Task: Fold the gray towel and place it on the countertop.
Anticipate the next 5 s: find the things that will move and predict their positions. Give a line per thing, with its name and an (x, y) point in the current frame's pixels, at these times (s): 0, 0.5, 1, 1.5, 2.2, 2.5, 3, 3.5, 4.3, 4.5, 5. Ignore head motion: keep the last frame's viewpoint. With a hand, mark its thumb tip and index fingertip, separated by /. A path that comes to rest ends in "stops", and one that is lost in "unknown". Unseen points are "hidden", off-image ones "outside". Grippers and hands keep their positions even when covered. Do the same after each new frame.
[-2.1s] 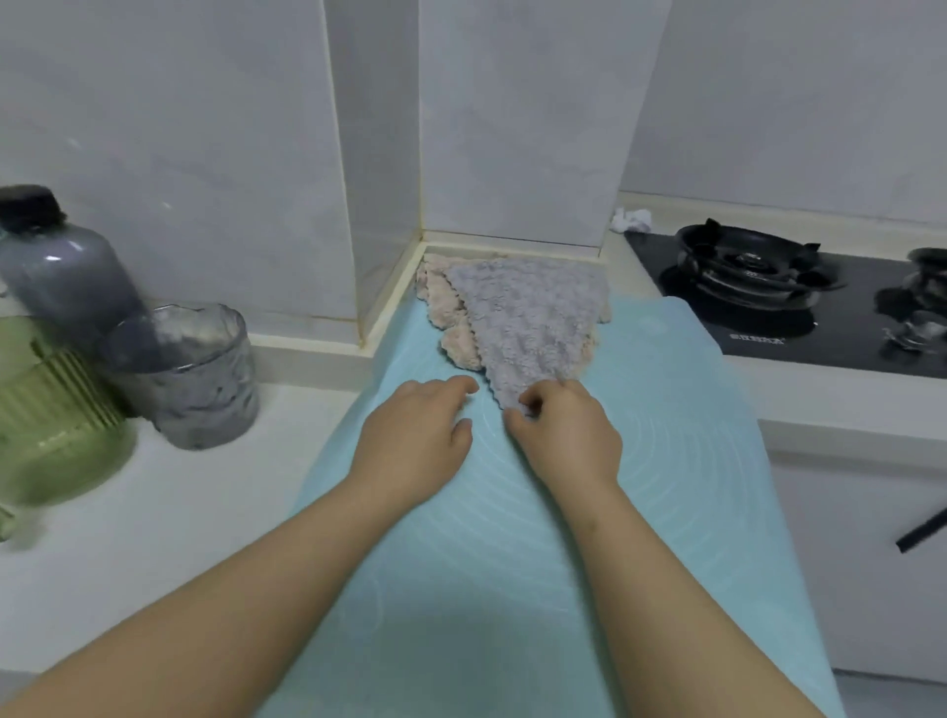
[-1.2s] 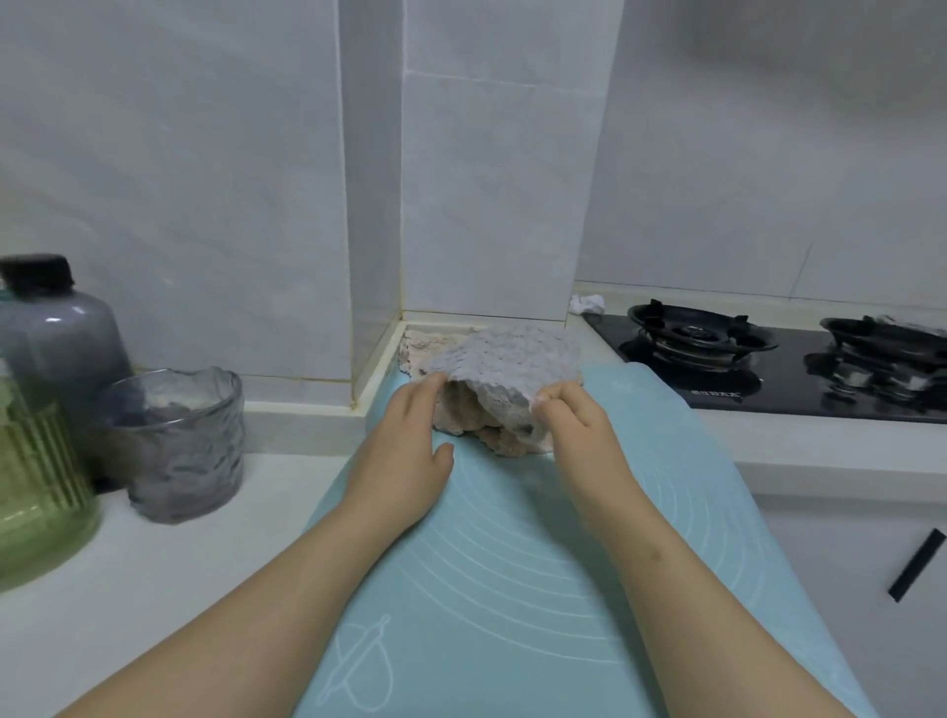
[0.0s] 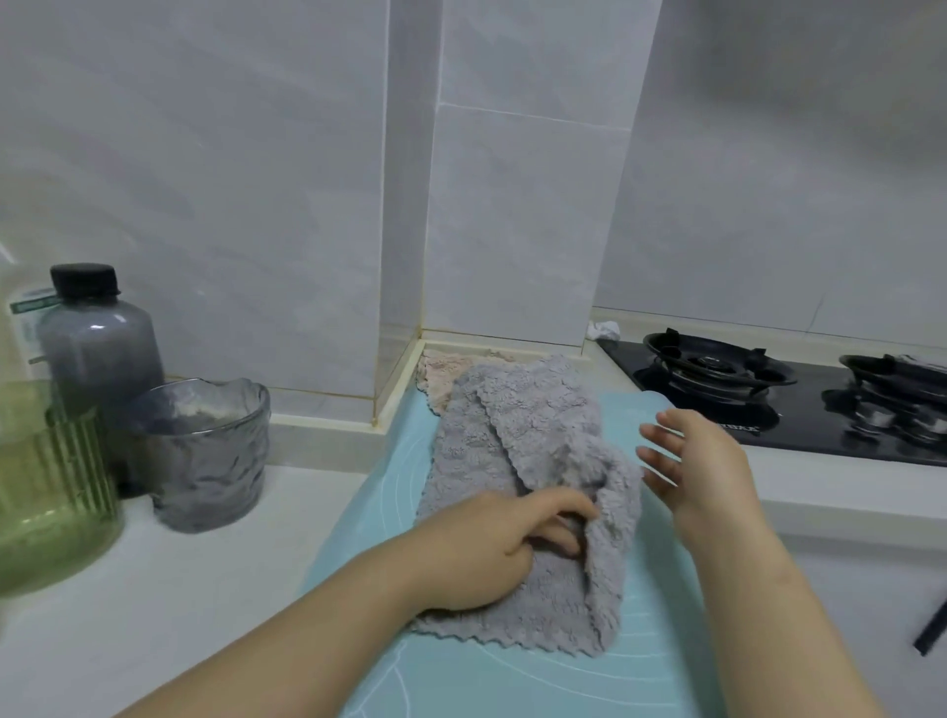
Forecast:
gray towel: (525, 503) (512, 501) (516, 526) (500, 562) (526, 526) (518, 530) (544, 533) (567, 597) (580, 652) (560, 600) (539, 596)
left hand: (520, 529)/(600, 501) (491, 467)/(469, 422) (443, 430)/(435, 399) (482, 456)/(484, 443) (447, 456)/(438, 402) (439, 437)/(439, 395) (499, 701)/(494, 605) (414, 663)/(445, 616) (401, 528)/(409, 523) (417, 479)/(415, 473) (412, 489)/(421, 498)
right hand: (656, 411)/(649, 413) (537, 475)/(530, 431) (600, 427)/(621, 440) (525, 485)/(517, 466) (677, 462)/(666, 444) (668, 435)/(654, 414) (652, 556)/(606, 515) (749, 717)/outside (782, 584)/(782, 600) (721, 521)/(722, 536) (670, 530)/(675, 545)

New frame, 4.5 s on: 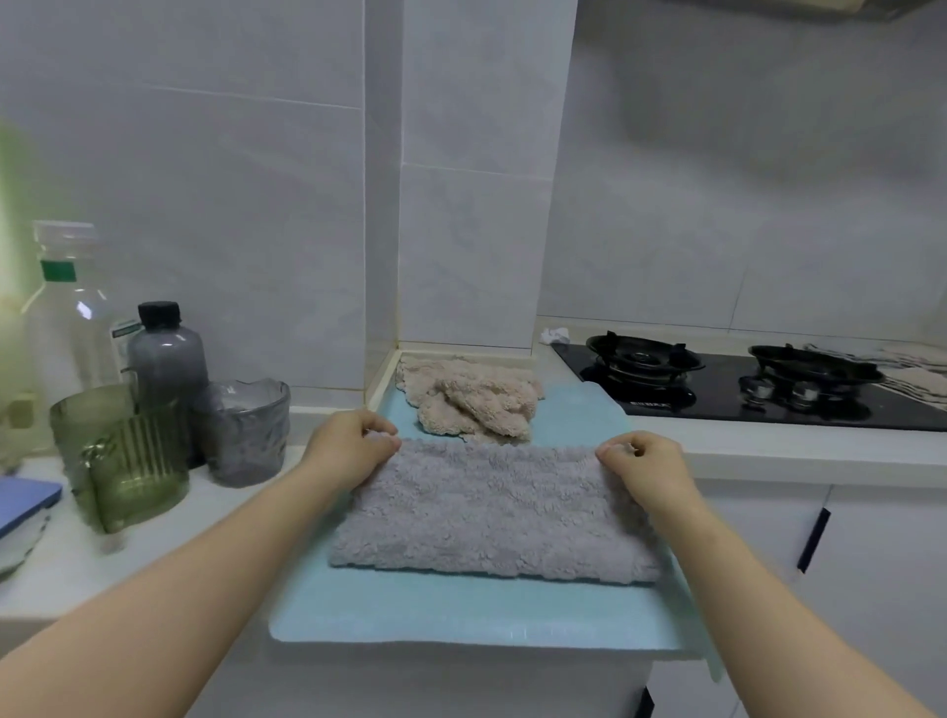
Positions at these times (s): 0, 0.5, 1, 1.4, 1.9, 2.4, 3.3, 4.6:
gray towel: (499, 511) (489, 516) (485, 513) (496, 514) (516, 509) (433, 501) (421, 514) (425, 505)
left hand: (398, 436)/(396, 432) (396, 448)/(402, 455) (396, 444)/(394, 450) (430, 429)/(421, 394) (517, 520)/(504, 475) (372, 398)/(381, 418) (412, 449)/(416, 426) (397, 487)/(351, 469)
right hand: (601, 449)/(597, 456) (578, 466)/(578, 473) (576, 458)/(582, 467) (574, 450)/(597, 474) (590, 482)/(605, 493) (437, 392)/(433, 421) (440, 447)/(436, 444) (447, 485)/(485, 468)

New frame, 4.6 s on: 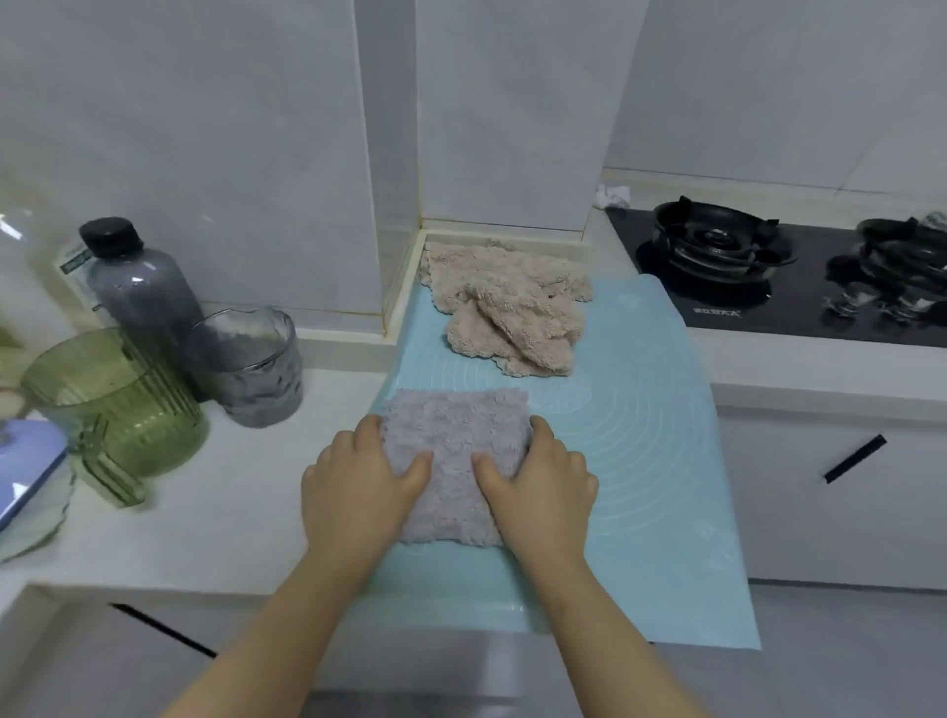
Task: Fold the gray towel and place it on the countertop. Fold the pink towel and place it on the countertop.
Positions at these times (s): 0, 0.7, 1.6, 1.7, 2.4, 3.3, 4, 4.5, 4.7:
gray towel: (454, 462) (634, 419) outside outside outside outside outside outside outside
left hand: (424, 444)/(373, 415) (612, 398)/(593, 396) outside outside outside outside outside outside outside
right hand: (479, 446)/(522, 418) (672, 422)/(675, 425) outside outside outside outside outside outside outside

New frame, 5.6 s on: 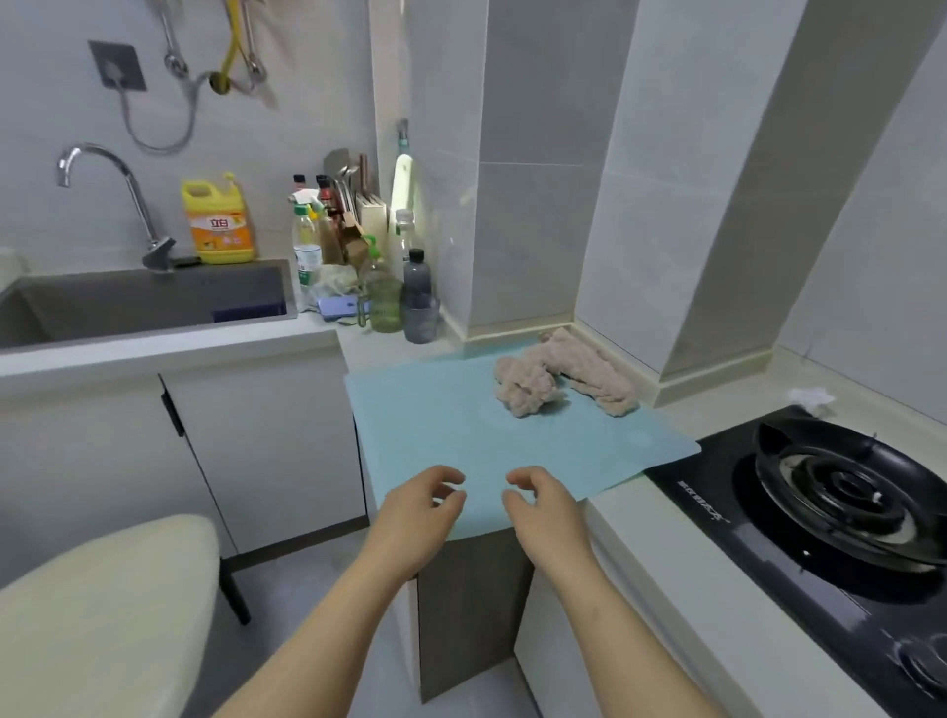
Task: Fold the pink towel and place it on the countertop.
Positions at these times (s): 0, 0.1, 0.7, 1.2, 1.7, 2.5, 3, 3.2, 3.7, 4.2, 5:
pink towel: (527, 383) (527, 383) (527, 383) (534, 391) (536, 389) (485, 400) (499, 418) (493, 414) (502, 393) (502, 414) (469, 403)
left hand: (463, 486)/(469, 473) (464, 451)/(471, 442) (475, 353)/(486, 349) (497, 365)/(516, 357) (499, 367)/(498, 366) (450, 349)/(441, 347) (468, 372)/(488, 355) (464, 371)/(481, 363) (461, 345)/(454, 340) (462, 352)/(476, 347) (404, 350)/(426, 330)
right hand: (507, 486)/(502, 471) (498, 445)/(495, 434) (502, 375)/(516, 359) (496, 369)/(523, 372) (499, 375)/(513, 371) (478, 359)/(494, 363) (486, 381)/(507, 378) (476, 379)/(487, 367) (501, 372)/(508, 369) (510, 388)/(531, 366) (468, 407)/(455, 409)

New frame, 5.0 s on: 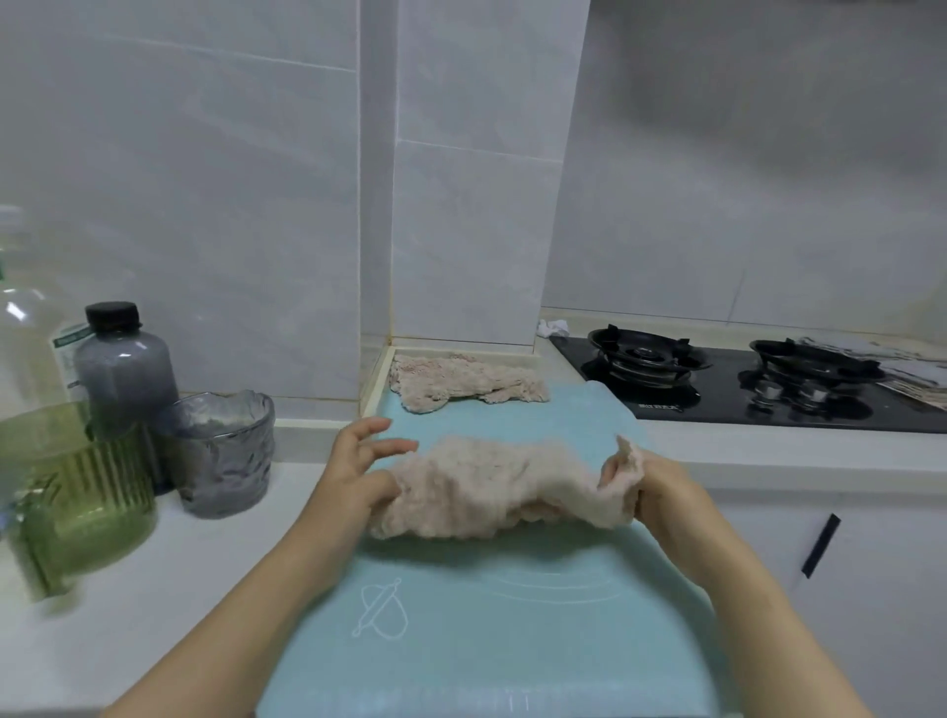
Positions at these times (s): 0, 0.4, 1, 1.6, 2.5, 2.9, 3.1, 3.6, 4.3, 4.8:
pink towel: (503, 487) (485, 568) (489, 547) (492, 521) (506, 540) (505, 527) (507, 515) (515, 528) (520, 539) (497, 513)
left hand: (392, 491)/(396, 423) (401, 450)/(404, 450) (424, 434)/(440, 437) (466, 508)/(468, 487) (372, 570)/(376, 562) (378, 569)/(383, 558) (396, 562)/(392, 542) (353, 556)/(379, 539) (397, 464)/(394, 471) (376, 446)/(378, 460)
right hand: (592, 467)/(603, 478) (603, 458)/(599, 463) (597, 459)/(560, 453) (558, 507)/(549, 526) (656, 612)/(620, 593) (676, 584)/(649, 565) (641, 566)/(635, 542) (688, 564)/(671, 553) (652, 479)/(650, 496) (605, 457)/(612, 475)

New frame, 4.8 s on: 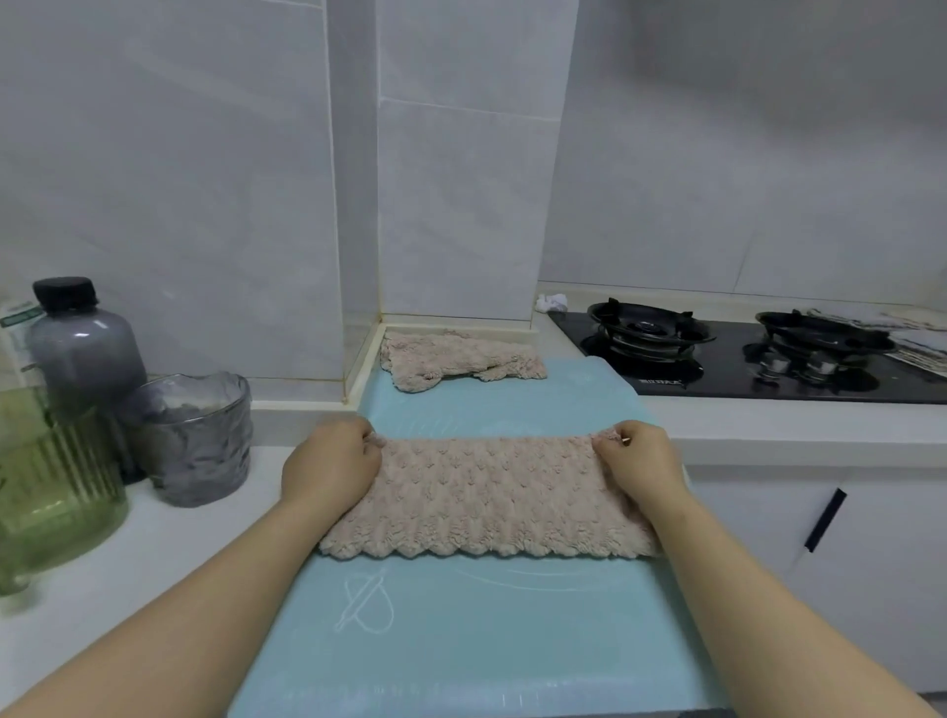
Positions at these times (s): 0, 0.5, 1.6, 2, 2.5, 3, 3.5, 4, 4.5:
pink towel: (491, 496) (486, 502) (500, 484) (508, 483) (431, 486) stops
left hand: (363, 429)/(366, 444) (370, 440)/(365, 448) (503, 521)/(507, 464) (499, 481)/(507, 451) (388, 409)/(381, 404) (356, 459)/(365, 424) (411, 465)/(402, 449) (411, 467)/(405, 434) (400, 465)/(362, 436)
right hand: (604, 437)/(611, 455) (600, 447)/(609, 462) (594, 480)/(616, 429) (609, 433)/(613, 368) (431, 374)/(446, 351) (467, 431)/(455, 427) (444, 464)/(453, 434) (446, 467)/(456, 438) (462, 463)/(488, 427)

